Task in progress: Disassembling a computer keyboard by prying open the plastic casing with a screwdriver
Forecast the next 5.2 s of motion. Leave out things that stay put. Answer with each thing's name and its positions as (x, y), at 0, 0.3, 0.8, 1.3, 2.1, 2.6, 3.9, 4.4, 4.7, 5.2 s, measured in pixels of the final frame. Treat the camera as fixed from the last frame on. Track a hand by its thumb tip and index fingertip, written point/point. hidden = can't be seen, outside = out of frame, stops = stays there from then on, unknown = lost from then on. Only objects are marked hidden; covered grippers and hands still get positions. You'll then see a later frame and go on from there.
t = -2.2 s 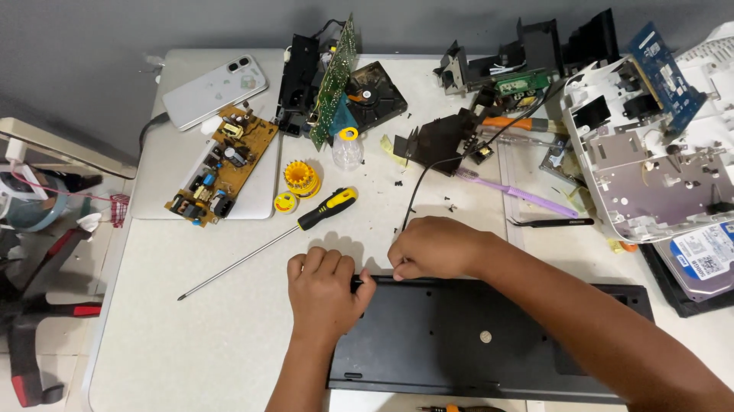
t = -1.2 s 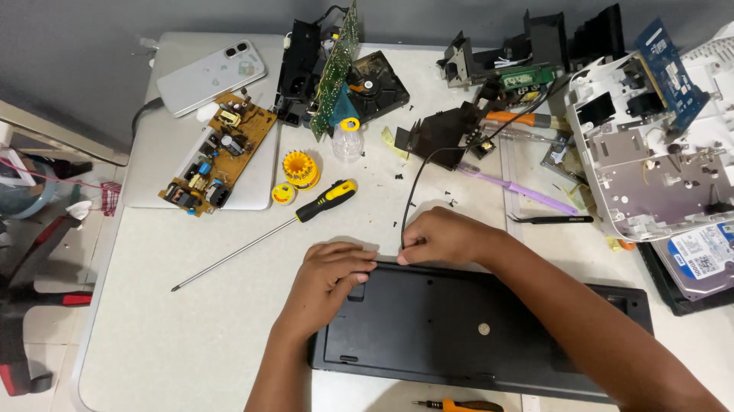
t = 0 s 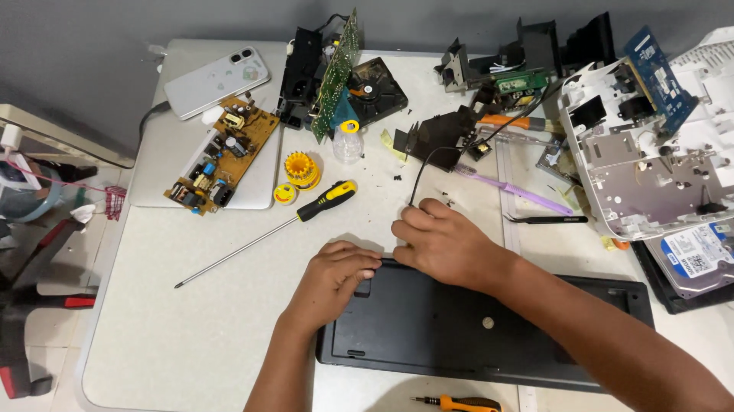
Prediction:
black computer keyboard: (485, 325) (484, 324) (484, 325) (490, 324) (484, 324) (484, 321) (500, 309) (483, 302) stops
small orange and black screwdriver: (458, 403) (458, 403) (458, 403) (458, 403) (458, 403) (458, 403) (458, 403) (438, 396) (498, 377) (536, 335)
small translucent yellow screwdriver: hidden hidden hidden (431, 229) (480, 228) (469, 258) hidden hidden hidden hidden
left hand: (374, 267)/(382, 267) (374, 267)/(383, 266) (374, 268)/(381, 267) (376, 268)/(384, 265) (368, 272)/(380, 270) (368, 267)/(377, 264) (382, 274)/(386, 275) (362, 262)/(374, 251) stops
right hand: (392, 251)/(410, 252) (388, 259)/(406, 248) (392, 259)/(407, 254) (411, 244)/(422, 242) (483, 226)/(485, 216) (477, 288)/(475, 273) (397, 263)/(389, 256) (448, 404)/(445, 394) (493, 383)/(474, 359) (542, 349)/(527, 315)

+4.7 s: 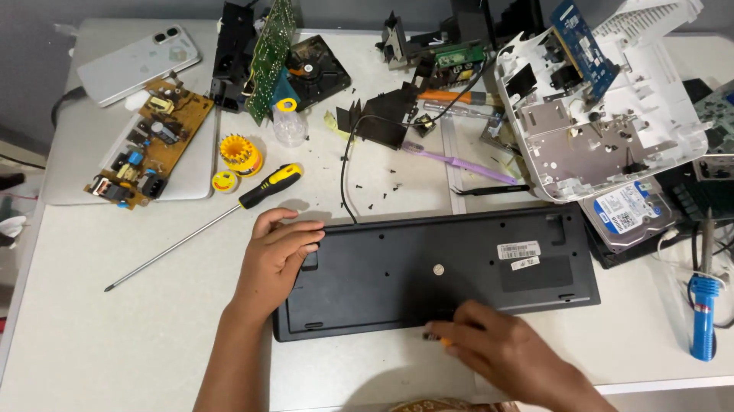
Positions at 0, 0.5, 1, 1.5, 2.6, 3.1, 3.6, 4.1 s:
black computer keyboard: (436, 272) (434, 274) (431, 274) (440, 274) (444, 239) (438, 227) (434, 256) (421, 292)
small orange and black screwdriver: (453, 342) (488, 298) (583, 245) (643, 254) (433, 217) (429, 187) (422, 271) (405, 350)
left hand: (313, 243)/(324, 232) (309, 242)/(324, 236) (309, 299)/(296, 236) (304, 337)/(297, 294) (363, 241)/(396, 229) (403, 252)/(383, 239) (388, 291)/(384, 292) (307, 294)/(301, 277)
right hand: (449, 349)/(430, 328) (494, 311)/(479, 279) (594, 247)/(582, 248) (617, 245)/(600, 239) (417, 233)/(425, 224) (410, 203)/(438, 196) (415, 264)/(437, 261) (390, 350)/(405, 346)

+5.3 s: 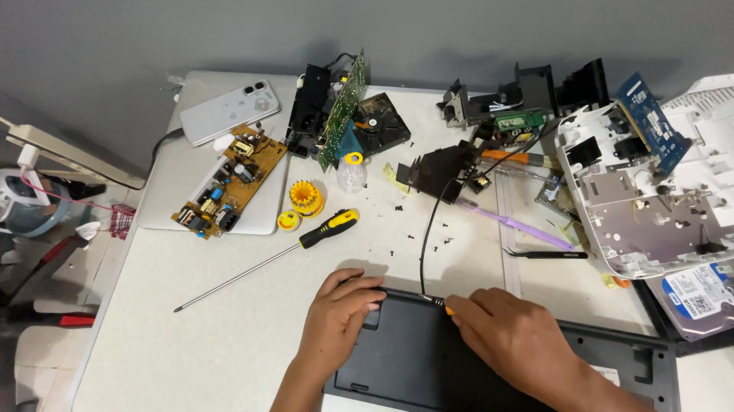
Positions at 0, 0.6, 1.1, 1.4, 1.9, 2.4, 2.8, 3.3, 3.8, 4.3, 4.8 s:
black computer keyboard: (493, 360) (490, 357) (489, 354) (491, 354) (490, 359) (499, 376) (502, 388) (494, 385) (496, 395) stops
small orange and black screwdriver: (451, 309) (450, 303) (439, 280) (433, 267) (429, 282) (426, 298) (421, 303) (416, 308) (419, 277) stops
left hand: (372, 300)/(385, 292) (372, 300)/(385, 294) (366, 301)/(381, 296) (365, 303)/(381, 298) (370, 306)/(383, 302) (380, 316)/(388, 313) (385, 340)/(387, 342) (375, 351)/(374, 355) (398, 361)/(388, 341) (413, 365)/(388, 361) (425, 371)/(381, 362)
right hand: (458, 314)/(453, 304) (461, 315)/(447, 308) (433, 297)/(435, 302) (428, 278)/(429, 282) (421, 296)/(423, 308) (424, 286)/(436, 293) (426, 340)/(435, 332) (411, 332)/(418, 329) (390, 312)/(423, 327) (393, 330)/(418, 341) (399, 334)/(418, 329)

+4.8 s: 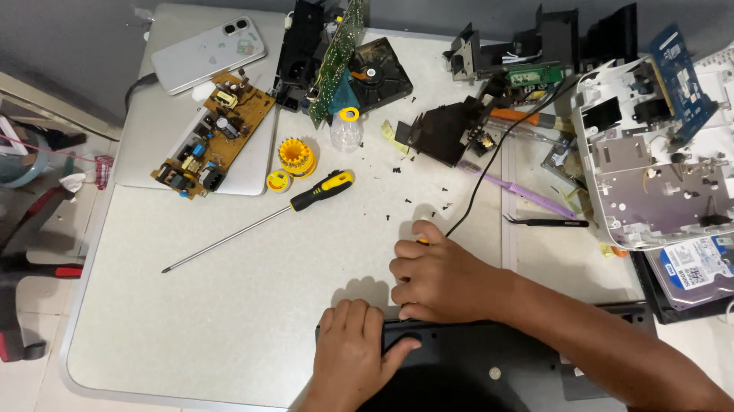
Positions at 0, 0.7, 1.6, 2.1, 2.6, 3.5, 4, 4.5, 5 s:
black computer keyboard: (493, 366) (499, 370) (490, 367) (490, 368) (491, 365) (449, 302) (425, 281) (401, 245) (396, 238)
small orange and black screwdriver: (422, 244) (475, 270) (452, 292) (448, 278) (491, 294) (602, 338) (687, 341) (636, 315) (644, 301)
left hand: (420, 339)/(376, 329) (432, 343)/(380, 335) (415, 336)/(380, 329) (421, 341)/(377, 335) (412, 330)/(368, 323) (371, 328)/(299, 302) (465, 301)/(455, 267) (457, 269)/(435, 232) (448, 257)/(430, 221)
right hand: (396, 304)/(415, 299) (436, 298)/(446, 312) (426, 315)/(429, 315) (421, 317)/(426, 313) (434, 298)/(450, 295) (575, 340)/(565, 302) (630, 325)/(645, 293) (628, 320)/(637, 294) (643, 300)/(647, 280)

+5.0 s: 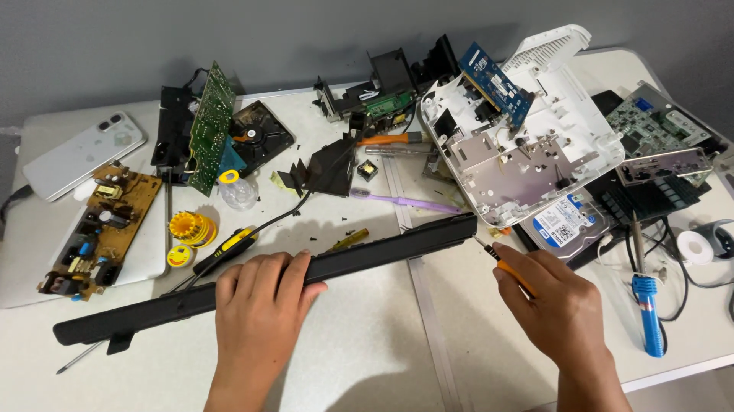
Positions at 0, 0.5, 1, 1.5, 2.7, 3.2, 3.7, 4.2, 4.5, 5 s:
black computer keyboard: (273, 280) (273, 282) (277, 280) (279, 280) (290, 291) (314, 272) (299, 283) (381, 272) (427, 272) (416, 286)
small orange and black screwdriver: (509, 270) (492, 245) (499, 246) (506, 247) (428, 317) stops
left hand: (327, 284)/(303, 256) (367, 288)/(318, 265) (426, 257)/(393, 243) (422, 251)/(392, 247) (429, 249)/(396, 247) (425, 239)/(403, 249) (415, 245)/(398, 254) (258, 332)/(231, 290) (241, 318)/(212, 278) (239, 318)/(211, 284)
right hand: (503, 270)/(499, 252) (513, 259)/(502, 245) (524, 259)/(502, 256) (497, 253)/(488, 249) (443, 278)/(453, 260) (415, 272)/(435, 257) (410, 258)/(423, 260) (457, 267)/(484, 247) (502, 276)/(533, 252) (501, 272)/(538, 261)

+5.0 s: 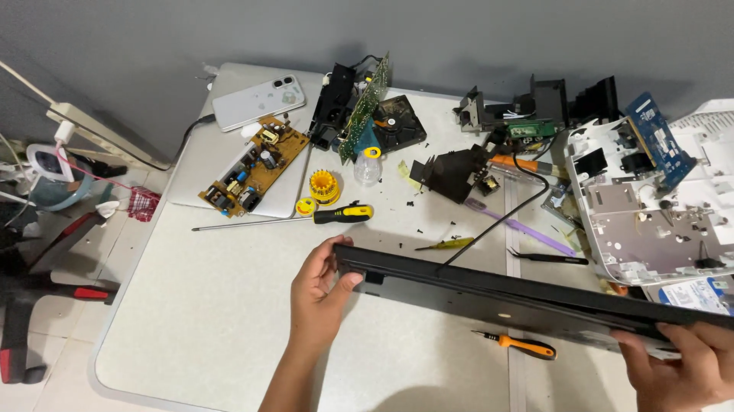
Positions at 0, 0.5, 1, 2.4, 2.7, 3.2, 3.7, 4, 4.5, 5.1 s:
black computer keyboard: (528, 307) (519, 291) (516, 292) (511, 295) (510, 293) (518, 285) (516, 275) (512, 277) (508, 277) (505, 288)
small orange and black screwdriver: (516, 344) (516, 344) (516, 344) (516, 344) (516, 344) (516, 344) (516, 344) (516, 344) (513, 351) (554, 274)
left hand: (357, 275)/(343, 238) (453, 294)/(460, 249) (532, 297)/(495, 286) (534, 298)/(497, 287) (534, 294)/(499, 284) (502, 252)/(515, 224) (378, 255)/(366, 211) (377, 250)/(358, 202) (378, 239)/(364, 201) (368, 247)/(358, 223)
right hand: (614, 327)/(665, 329) (604, 323)/(651, 321) (604, 322)/(648, 320) (539, 317)/(600, 312) (533, 316)/(590, 305) (541, 304)/(594, 283) (593, 277)/(601, 259) (579, 323)/(587, 316) (519, 358)/(511, 338) (556, 281)/(582, 260)

